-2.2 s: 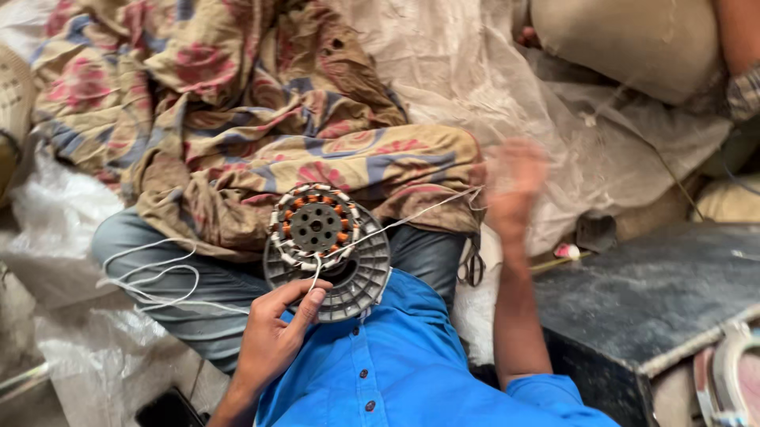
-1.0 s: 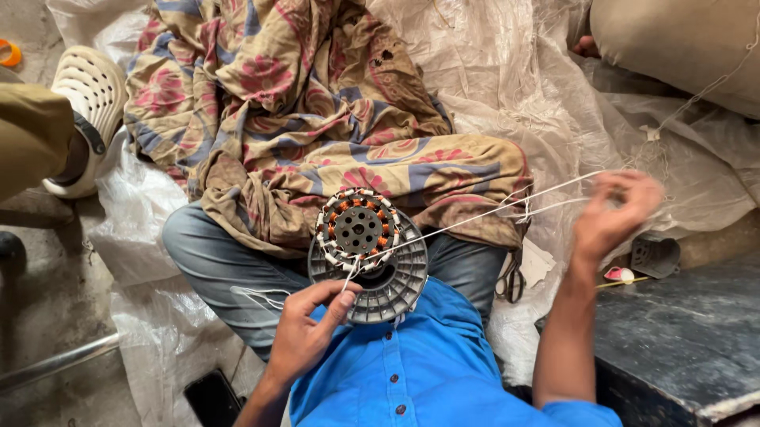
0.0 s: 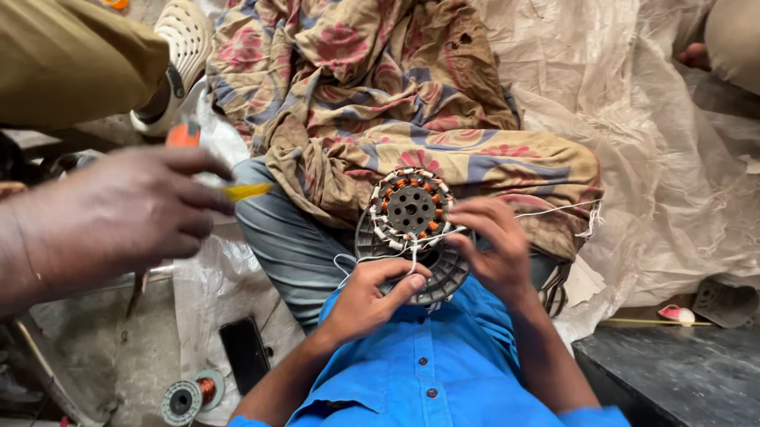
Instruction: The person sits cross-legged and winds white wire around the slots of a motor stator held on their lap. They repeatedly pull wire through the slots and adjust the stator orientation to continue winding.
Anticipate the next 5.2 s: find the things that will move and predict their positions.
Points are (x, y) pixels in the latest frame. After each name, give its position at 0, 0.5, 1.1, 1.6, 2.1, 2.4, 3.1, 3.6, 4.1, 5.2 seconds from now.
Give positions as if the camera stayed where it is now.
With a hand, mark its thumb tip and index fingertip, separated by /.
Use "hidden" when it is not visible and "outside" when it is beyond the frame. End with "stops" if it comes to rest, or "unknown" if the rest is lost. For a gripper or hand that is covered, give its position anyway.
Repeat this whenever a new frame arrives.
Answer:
white binding string: (422, 243) (411, 255) (404, 249) (405, 240) (414, 237) (412, 237) (468, 232) (437, 236) (415, 243) (397, 215)
small yellow screwdriver: (243, 191) (340, 221) (326, 190) (472, 115) (389, 125) stops
left hand: (419, 282)/(425, 275) (416, 291)/(417, 282) (407, 293)/(411, 286) (409, 307)/(419, 286) (411, 289)/(430, 271) (385, 269)/(403, 254) (393, 264)/(401, 258) (401, 267)/(432, 253) (391, 153)/(369, 151) (397, 260)/(398, 238)
right hand: (444, 236)/(452, 214) (332, 207)/(330, 201) (313, 178)/(314, 173) (489, 77)/(483, 70) (437, 120)/(435, 108) (441, 240)/(459, 203) (713, 205)/(709, 213) (407, 278)/(401, 259) (409, 269)/(412, 263) (404, 213)/(403, 203)

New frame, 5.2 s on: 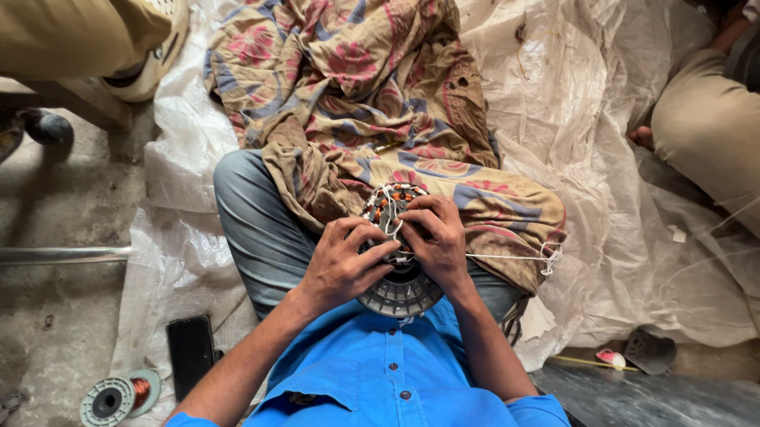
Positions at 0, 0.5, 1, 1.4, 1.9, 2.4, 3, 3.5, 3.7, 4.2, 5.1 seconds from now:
white binding string: (395, 225) (418, 251) (483, 263) (430, 258) (408, 293) (398, 278) (402, 288) (399, 289) (394, 289) (439, 295) (364, 222)
left hand: (388, 269)/(395, 247) (386, 272)/(395, 245) (387, 271)/(394, 246) (391, 271)/(399, 246) (390, 273)/(397, 248) (390, 272)/(396, 248) (390, 270)/(396, 250) (385, 266)/(394, 248) (383, 264)/(390, 244) (401, 323)/(402, 311) (310, 232)/(299, 212)
right hand: (401, 225)/(404, 215) (426, 277)/(442, 241) (731, 286)/(728, 294) (424, 271)/(434, 255) (421, 344)/(427, 340) (395, 293)/(403, 287) (411, 315)/(401, 312) (406, 313)/(397, 312) (398, 316)/(393, 308) (491, 279)/(493, 273) (511, 242)/(511, 242)

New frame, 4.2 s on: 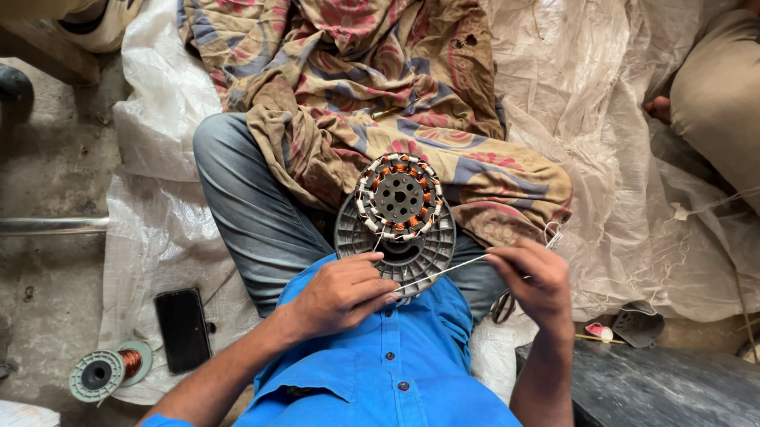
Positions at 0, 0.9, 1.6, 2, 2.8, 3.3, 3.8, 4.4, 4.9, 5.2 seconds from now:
white binding string: (433, 275) (357, 198) (321, 175) (320, 199) (330, 187) (307, 182) (279, 204) (272, 198) (267, 212) (277, 191)
left hand: (393, 303)/(395, 292) (298, 207)/(285, 186) (285, 176)/(191, 121) (274, 208)/(289, 206) (239, 175)/(245, 152) (410, 281)/(427, 249) (139, 168)/(139, 154) (387, 302)/(392, 293) (390, 360)/(399, 339) (367, 258)/(361, 223)
right hand: (488, 260)/(491, 253) (512, 221)/(511, 222) (467, 218)/(474, 215) (477, 225)/(475, 225) (499, 229)/(507, 219) (417, 274)/(424, 263) (503, 255)/(508, 244) (430, 279)/(435, 267) (465, 246)/(469, 234) (437, 260)/(434, 255)

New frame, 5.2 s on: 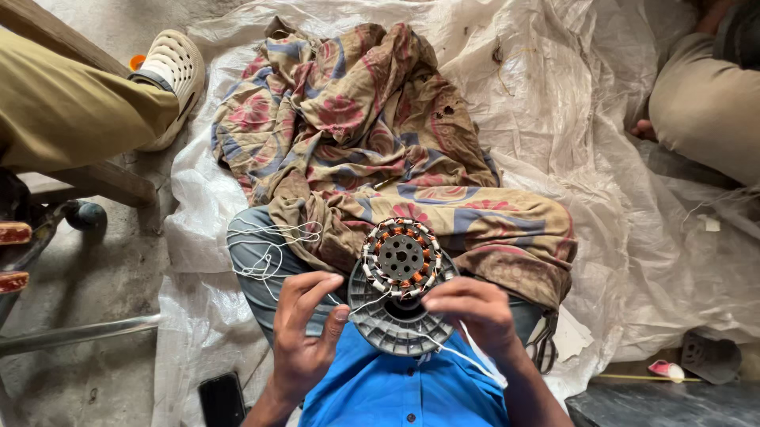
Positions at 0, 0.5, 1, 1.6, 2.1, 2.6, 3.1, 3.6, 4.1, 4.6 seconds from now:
left hand: (358, 308)/(349, 278) (389, 313)/(390, 302) (386, 297)/(384, 286) (382, 304)/(372, 289) (385, 311)/(385, 298) (374, 304)/(375, 292) (373, 299)/(374, 287) (373, 301)/(373, 289) (375, 296)/(374, 283) (381, 299)/(379, 283)
right hand: (434, 303)/(427, 298) (437, 298)/(422, 291) (402, 306)/(399, 291) (410, 278)/(418, 273) (407, 275)/(416, 273) (405, 278)/(411, 276) (406, 267)/(408, 266) (409, 273)/(416, 272) (402, 264)/(405, 260) (401, 267)/(407, 263)

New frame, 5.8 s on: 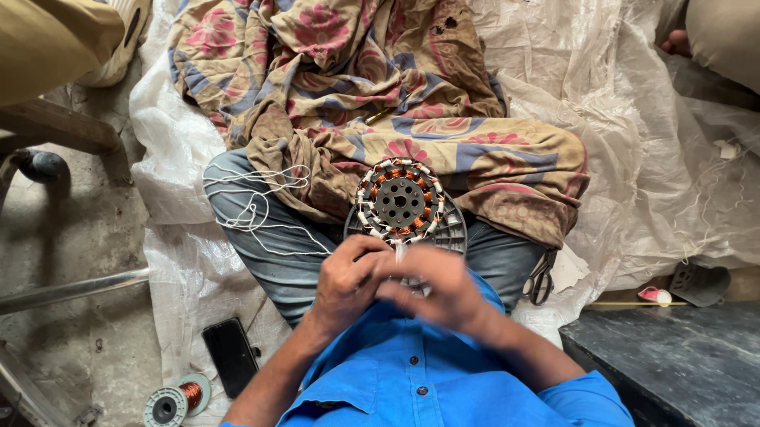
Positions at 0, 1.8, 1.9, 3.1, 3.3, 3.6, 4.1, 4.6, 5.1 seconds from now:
white binding string: (259, 213) (394, 243) (398, 241) (413, 234) (410, 240) (413, 235) (420, 239) (428, 240) (407, 239)
left hand: (392, 271)/(392, 255) (381, 260)/(397, 255) (389, 263)/(404, 260) (384, 273)/(395, 269) (390, 276)/(401, 271) (383, 274)/(394, 270) (389, 278)/(398, 273) (389, 266)/(406, 268) (387, 210)/(387, 202)
right hand: (380, 294)/(379, 268) (680, 183)/(715, 170) (564, 196)/(575, 178) (692, 185)/(717, 186) (510, 225)/(522, 201) (561, 210)/(561, 210) (466, 239)/(474, 224) (532, 216)/(526, 212) (399, 248)/(404, 239)

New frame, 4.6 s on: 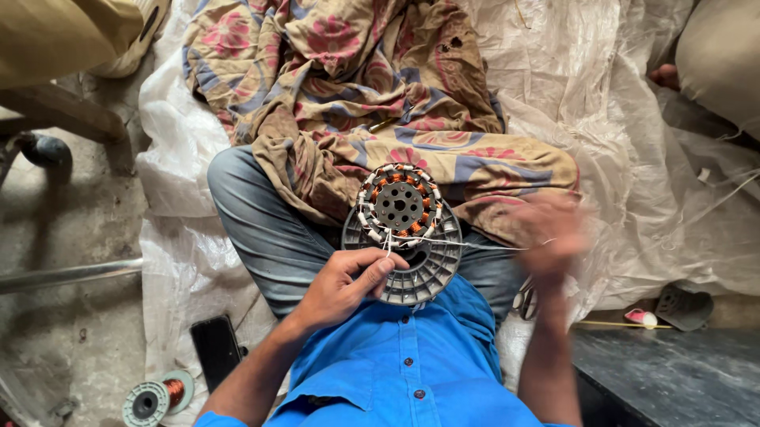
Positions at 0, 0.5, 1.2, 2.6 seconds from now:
white binding string: (427, 240) (407, 237) (396, 217) (442, 243)
left hand: (388, 263)/(403, 267) (391, 204)/(391, 197) (390, 243)/(391, 220) (395, 250)/(396, 223)
right hand: (527, 226)/(521, 222) (398, 247)/(404, 238) (404, 217)/(409, 207) (522, 210)/(535, 198)

